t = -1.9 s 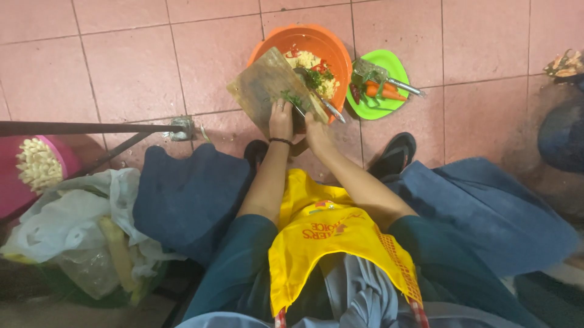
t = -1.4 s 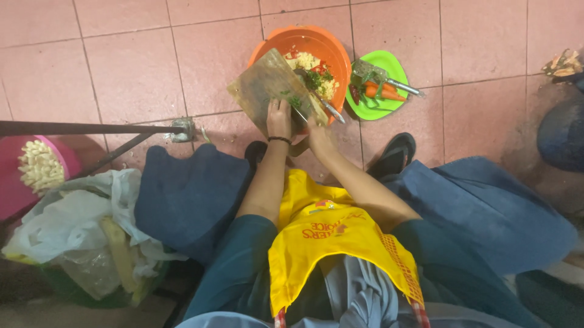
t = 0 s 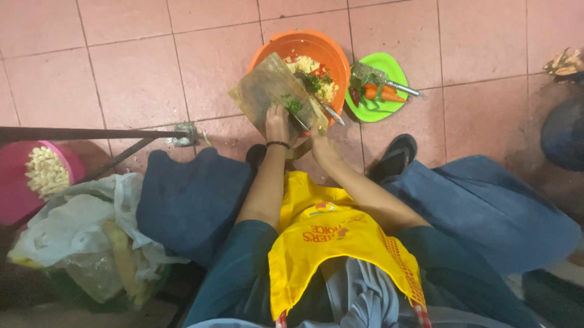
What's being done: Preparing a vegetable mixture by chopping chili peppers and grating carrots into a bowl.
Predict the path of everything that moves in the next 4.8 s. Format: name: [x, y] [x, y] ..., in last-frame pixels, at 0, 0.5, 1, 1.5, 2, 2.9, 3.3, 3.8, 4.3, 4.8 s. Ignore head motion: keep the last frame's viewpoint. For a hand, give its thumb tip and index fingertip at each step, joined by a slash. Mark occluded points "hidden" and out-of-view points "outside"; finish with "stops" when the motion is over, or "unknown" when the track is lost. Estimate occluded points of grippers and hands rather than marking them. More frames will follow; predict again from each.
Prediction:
wooden cutting board: [275, 97] [275, 97] [275, 97] [275, 97] [280, 97] [258, 92] [263, 94] [262, 95] [259, 91] [251, 62]
red-handled knife: [304, 125] [305, 125] [303, 122] [302, 121] [302, 128] [312, 111] [328, 103] [301, 116] [331, 106] [327, 137]
bunch of green herbs: [292, 105] [293, 104] [292, 103] [292, 102] [326, 98] stops
left hand: [285, 111]/[285, 110] [285, 112]/[284, 111] [282, 111]/[283, 112] [279, 110]/[280, 111] [275, 118]/[252, 120] [241, 93]/[235, 100] [238, 94]/[234, 101] [240, 95]/[238, 100] [235, 91]/[232, 97] [193, 71]/[200, 73]
right hand: [316, 138]/[314, 123] [317, 138]/[313, 124] [312, 134]/[311, 130] [310, 130]/[308, 135] [314, 138]/[313, 126] [310, 117]/[311, 114] [322, 100]/[323, 106] [307, 119]/[309, 118] [321, 120]/[323, 114] [335, 132]/[333, 120]

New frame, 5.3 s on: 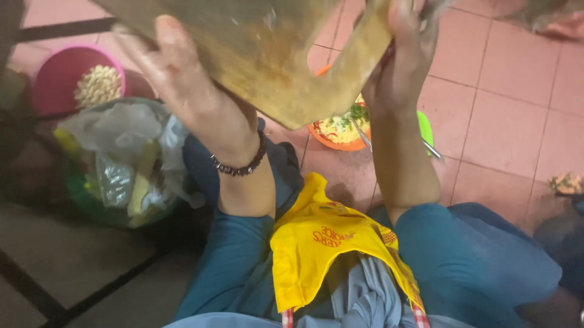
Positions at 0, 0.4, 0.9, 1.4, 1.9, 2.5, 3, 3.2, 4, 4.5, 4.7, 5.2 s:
red-handled knife: [415, 23] [418, 68] [419, 86] [390, 146] [380, 156] stops
metal hand grater: [429, 148] [429, 148] [429, 148] [429, 148] [491, 72] [364, 65] [299, 121] [303, 136] [281, 123] [281, 124] [284, 112] [292, 109]
carrot: [411, 125] [411, 125] [411, 125] [411, 125] [411, 125] [411, 125] [424, 137] [379, 134] [329, 159] [347, 154] [342, 157] [316, 144]
metal ladle: [360, 133] [360, 133] [360, 133] [360, 133] [360, 133] [360, 133] [360, 133] [360, 133] [320, 143] [337, 138] [326, 138] [326, 138]
left hand: [173, 41]/[157, 21] [115, 166]/outside [300, 69]/[276, 47] [332, 108]/[331, 101] [361, 138]/[364, 135] [321, 102]/[321, 104] [287, 141]/[285, 142] [287, 147]/[287, 152] [293, 148]/[293, 147] [297, 153]/[295, 154] [307, 151]/[307, 145] [314, 156]/[317, 149]

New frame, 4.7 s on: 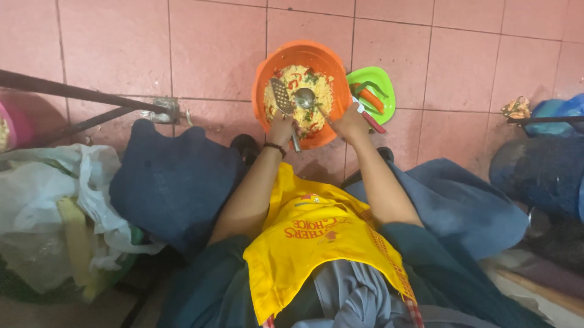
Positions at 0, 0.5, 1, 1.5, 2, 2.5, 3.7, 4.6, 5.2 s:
metal hand grater: [282, 97] [296, 97] [300, 100] [303, 101] [303, 103] [313, 115] [306, 98] [311, 104] [307, 96]
carrot: [332, 123] [304, 114] [302, 111] [299, 120] [301, 119] [311, 111] [296, 116] [304, 111] [298, 115]
left hand: [289, 118]/[288, 111] [298, 123]/[300, 115] [297, 125]/[297, 125] [301, 123]/[301, 123] [303, 129]/[300, 128] [303, 135]/[301, 130] [297, 129]/[296, 125] [298, 129]/[295, 131] [291, 129]/[294, 127]
right hand: [330, 117]/[358, 106] [306, 125]/[307, 109] [305, 117]/[302, 110] [303, 124]/[304, 118] [307, 120]/[309, 115] [314, 112]/[317, 109] [294, 118]/[296, 114] [298, 115]/[300, 115] [295, 119]/[298, 111]

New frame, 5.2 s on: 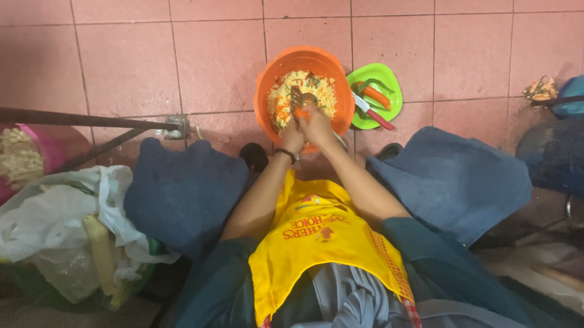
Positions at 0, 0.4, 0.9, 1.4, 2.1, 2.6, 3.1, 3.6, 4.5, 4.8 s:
metal hand grater: [297, 99] [305, 112] [305, 113] [294, 100] [305, 108] [299, 106] [291, 92] [287, 88] [300, 101] [303, 104]
carrot: [302, 113] [313, 101] [314, 101] [302, 114] [315, 95] [305, 104] [325, 91] [296, 104] [306, 99] [313, 96]
left hand: [298, 127]/[301, 125] [303, 129]/[301, 126] [306, 125]/[304, 121] [300, 124]/[302, 115] [302, 127]/[302, 115] [302, 124]/[304, 119] [296, 120]/[295, 115] [292, 117]/[287, 113] [298, 125]/[298, 116] [299, 124]/[300, 112]
right hand: [300, 118]/[303, 109] [310, 106]/[314, 101] [307, 105]/[310, 103] [299, 113]/[303, 109] [309, 97]/[312, 96] [298, 105]/[302, 103] [323, 89]/[329, 90] [302, 107]/[307, 100] [300, 110]/[302, 100] [304, 108]/[306, 96]

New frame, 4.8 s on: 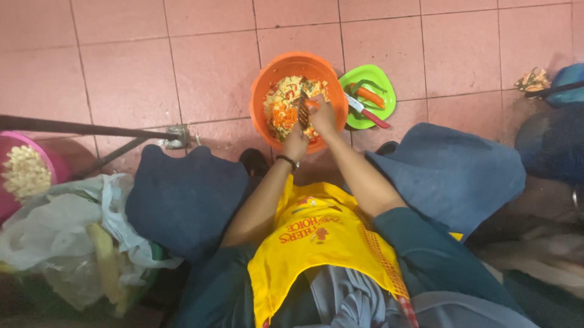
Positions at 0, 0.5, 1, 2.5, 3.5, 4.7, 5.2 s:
metal hand grater: [303, 111] [295, 107] [290, 105] [289, 107] [290, 111] [296, 116] [296, 118]
carrot: [312, 103] [302, 114] [294, 120] [291, 119] [297, 106] [306, 106] [302, 109]
left hand: [300, 131]/[300, 119] [301, 127]/[295, 124] [299, 131]/[295, 116] [293, 135]/[290, 126] [293, 133]/[290, 124] [294, 137]/[291, 128] [295, 139]/[294, 130]

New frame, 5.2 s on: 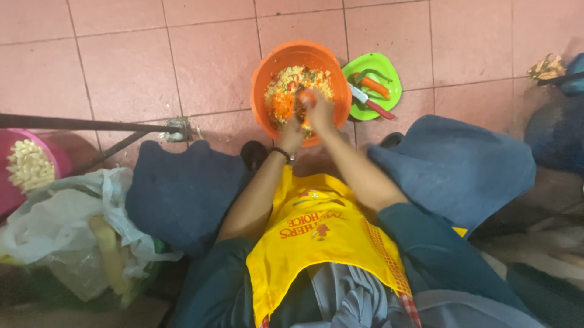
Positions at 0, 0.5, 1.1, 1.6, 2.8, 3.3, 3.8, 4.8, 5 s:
metal hand grater: [300, 108] [291, 96] [291, 94] [286, 91] [300, 105] [299, 105] [299, 109] [292, 95] [294, 95]
carrot: [307, 97] [297, 108] [295, 102] [291, 107] [312, 93] [309, 98] [304, 98] [294, 106] [296, 104]
left hand: [299, 129]/[299, 119] [296, 125]/[297, 114] [293, 117]/[294, 109] [291, 121]/[292, 113] [293, 131]/[297, 117] [296, 128]/[299, 118] stops
right hand: [298, 105]/[300, 96] [297, 108]/[299, 101] [295, 104]/[295, 93] [291, 111]/[288, 97] [295, 102]/[300, 94] [296, 107]/[298, 97] [292, 105]/[295, 96] [292, 108]/[296, 98] [302, 100]/[306, 92]

